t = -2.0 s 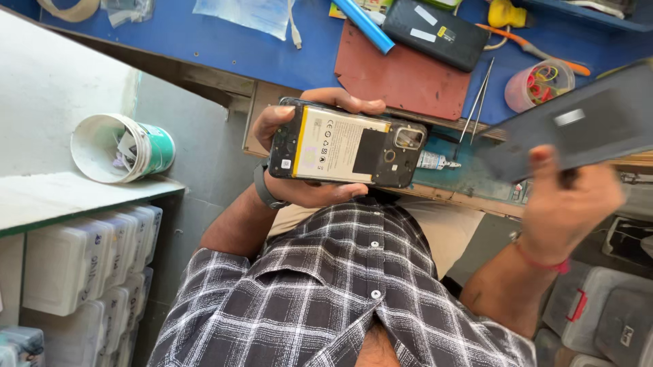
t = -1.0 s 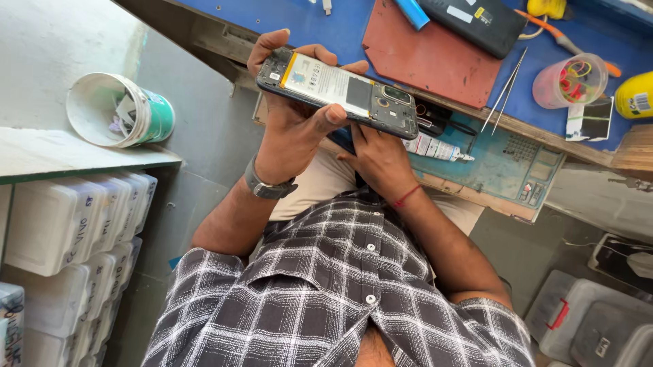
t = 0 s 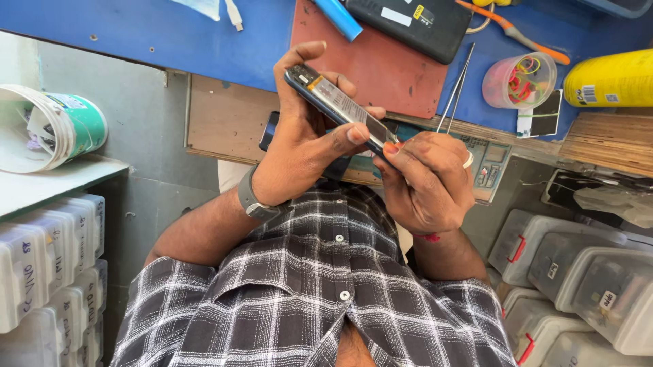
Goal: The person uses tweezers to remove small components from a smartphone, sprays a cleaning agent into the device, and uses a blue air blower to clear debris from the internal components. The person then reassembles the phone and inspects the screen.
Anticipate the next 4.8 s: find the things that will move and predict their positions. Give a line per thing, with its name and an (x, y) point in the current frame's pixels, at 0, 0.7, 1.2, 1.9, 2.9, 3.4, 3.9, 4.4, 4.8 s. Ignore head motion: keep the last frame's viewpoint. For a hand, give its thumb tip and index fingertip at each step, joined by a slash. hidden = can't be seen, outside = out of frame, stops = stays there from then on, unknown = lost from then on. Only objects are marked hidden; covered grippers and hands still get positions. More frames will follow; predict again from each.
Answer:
opened smartphone with exposed battery: (342, 109) (381, 112) (391, 115) (344, 82) (372, 72) (374, 73) (375, 91) (376, 89) (369, 90)
blue pen-shaped screwdriver: (338, 17) (338, 17) (338, 17) (338, 17) (338, 17) outside (547, 122) (556, 82) (551, 113)
black power bank with stickers: (410, 22) (410, 22) (410, 22) (402, 0) hidden hidden hidden hidden hidden
white USB cable: (234, 13) (234, 13) (234, 13) outside hidden hidden hidden hidden hidden
left hand: (363, 134)/(318, 49) (392, 150)/(345, 28) (383, 147)/(358, 38) (330, 70)/(373, 41) (347, 102)/(352, 40) (349, 108)/(353, 14) (362, 128)/(371, 41) (369, 120)/(361, 49) (328, 128)/(318, 44)
right hand: (372, 155)/(392, 150) (400, 152)/(414, 155) (399, 155)/(409, 159) (402, 44)/outside outside outside (534, 107)/(630, 110) (490, 85)/(609, 88) (523, 91)/outside

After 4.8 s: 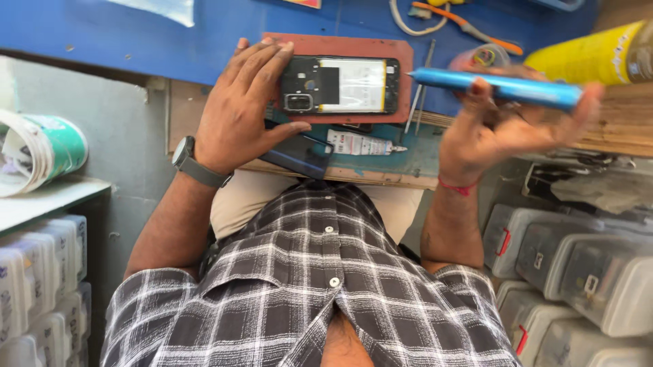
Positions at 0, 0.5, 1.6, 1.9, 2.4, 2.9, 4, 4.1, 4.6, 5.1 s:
blue pen-shaped screwdriver: (496, 88) (430, 79) (355, 27) (366, 22) (407, 33) (407, 63) (364, 58) (368, 56) (371, 55) (408, 63)
left hand: (306, 126)/(289, 45) (314, 119)/(302, 54) (316, 119)/(315, 57) (319, 118)/(329, 66) (324, 83)/(312, 43) (261, 60)/(263, 47) (321, 129)/(328, 98) (318, 127)/(326, 96) (315, 109)/(319, 88) (292, 69)/(285, 65)
right hand: (480, 78)/(593, 93) (433, 83)/(539, 84) (362, 32)/outside (374, 18)/outside (410, 21)/outside (408, 52)/(503, 31) (365, 41)/(425, 7) (368, 39)/(429, 1) (369, 38)/outside (403, 49)/(510, 28)

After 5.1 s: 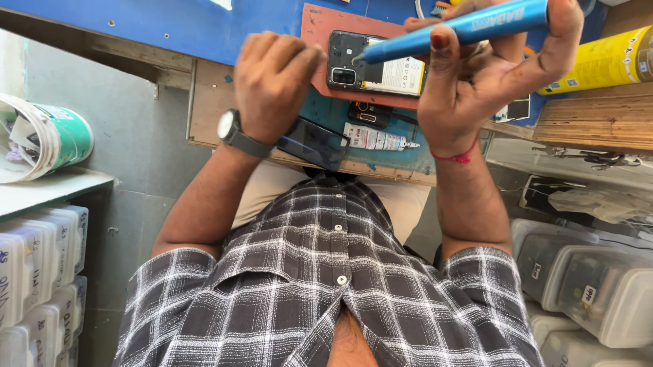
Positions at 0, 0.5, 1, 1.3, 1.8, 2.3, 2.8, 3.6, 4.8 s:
blue pen-shaped screwdriver: (457, 33) (435, 57) (415, 51) (415, 50) (417, 47) (435, 39) (412, 43) (382, 35) (408, 20)
left hand: (319, 58)/(314, 53) (284, 52)/(282, 36) (283, 53)/(281, 35) (318, 99)/(321, 76) (345, 113)/(347, 93) (303, 60)/(302, 52) (287, 57)/(285, 38) (337, 94)/(335, 70) (304, 49)/(300, 41)
right hand: (435, 36)/(544, 11) (415, 61)/(503, 31) (396, 53)/(466, 22) (395, 51)/(464, 19) (400, 48)/(479, 12) (415, 44)/(515, 19) (395, 45)/(476, 18) (362, 35)/(392, 7) (395, 17)/outside

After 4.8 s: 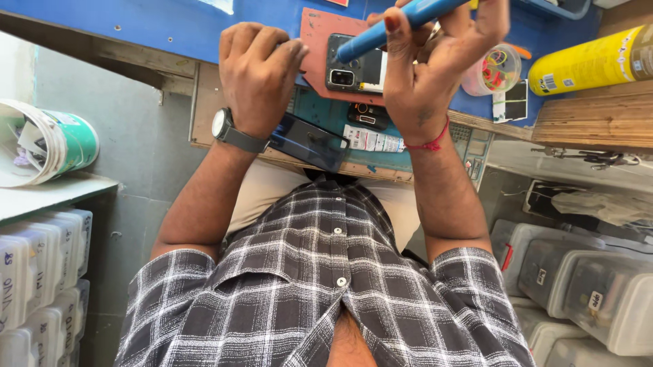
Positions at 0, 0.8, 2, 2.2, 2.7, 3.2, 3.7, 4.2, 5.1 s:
blue pen-shaped screwdriver: (403, 21) (374, 38) (392, 20) (403, 37) (412, 29) (424, 28) (457, 34) (439, 52) (361, 55)
left hand: (303, 52)/(300, 44) (300, 58)/(295, 37) (325, 67)/(315, 59) (314, 75)/(315, 65) (316, 74)/(317, 66) (323, 69)/(320, 63) (322, 58)/(322, 55) (312, 54)/(308, 50) (288, 56)/(289, 54)
right hand: (391, 19)/outside (356, 43)/outside (378, 23)/outside (389, 37)/outside (405, 24)/outside (427, 19)/outside (457, 28)/(550, 16) (428, 51)/(518, 32) (339, 61)/(372, 16)

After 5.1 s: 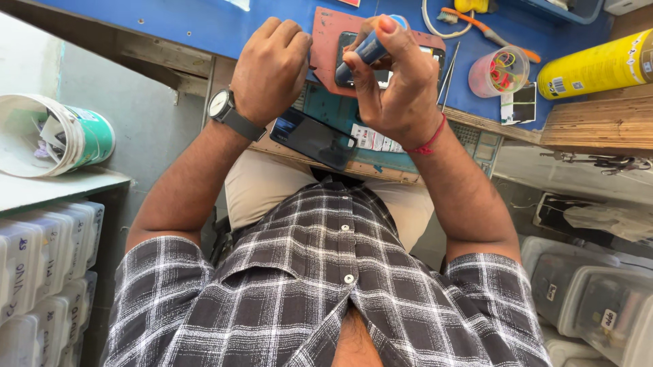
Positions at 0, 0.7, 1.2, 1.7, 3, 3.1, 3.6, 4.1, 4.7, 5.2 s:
blue pen-shaped screwdriver: (369, 49) (369, 37) (376, 34) (416, 37) (414, 53) (406, 56) (391, 42) (393, 35) (424, 39) (416, 6)
left hand: (300, 54)/(301, 52) (317, 72)/(323, 35) (349, 84)/(342, 38) (337, 73)/(333, 62) (300, 53)/(302, 35) (299, 51)/(301, 33) (346, 83)/(351, 63) (347, 79)/(350, 66) (350, 81)/(340, 66) (307, 46)/(307, 32)
right hand: (349, 56)/(381, 10) (350, 46)/(392, 2) (355, 43)/outside (395, 44)/(479, 6) (396, 61)/(463, 29) (387, 65)/(449, 31) (373, 51)/(424, 4) (373, 42)/outside (407, 48)/(501, 9) (401, 9)/outside

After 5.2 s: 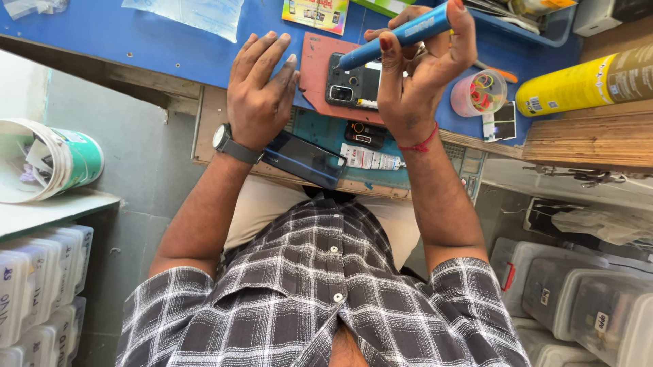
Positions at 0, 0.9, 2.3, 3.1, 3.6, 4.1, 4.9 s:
blue pen-shaped screwdriver: (396, 39) (393, 39) (381, 26) (399, 22) (388, 22) (370, 2) (404, 22)
left hand: (294, 72)/(293, 59) (295, 73)/(291, 58) (329, 92)/(326, 80) (296, 69)/(292, 61) (288, 69)/(284, 58) (299, 77)/(292, 55) (333, 71)/(318, 60)
right hand: (382, 40)/(453, 9) (378, 41)/(446, 7) (366, 26)/outside (388, 21)/outside (373, 25)/outside outside (394, 24)/outside

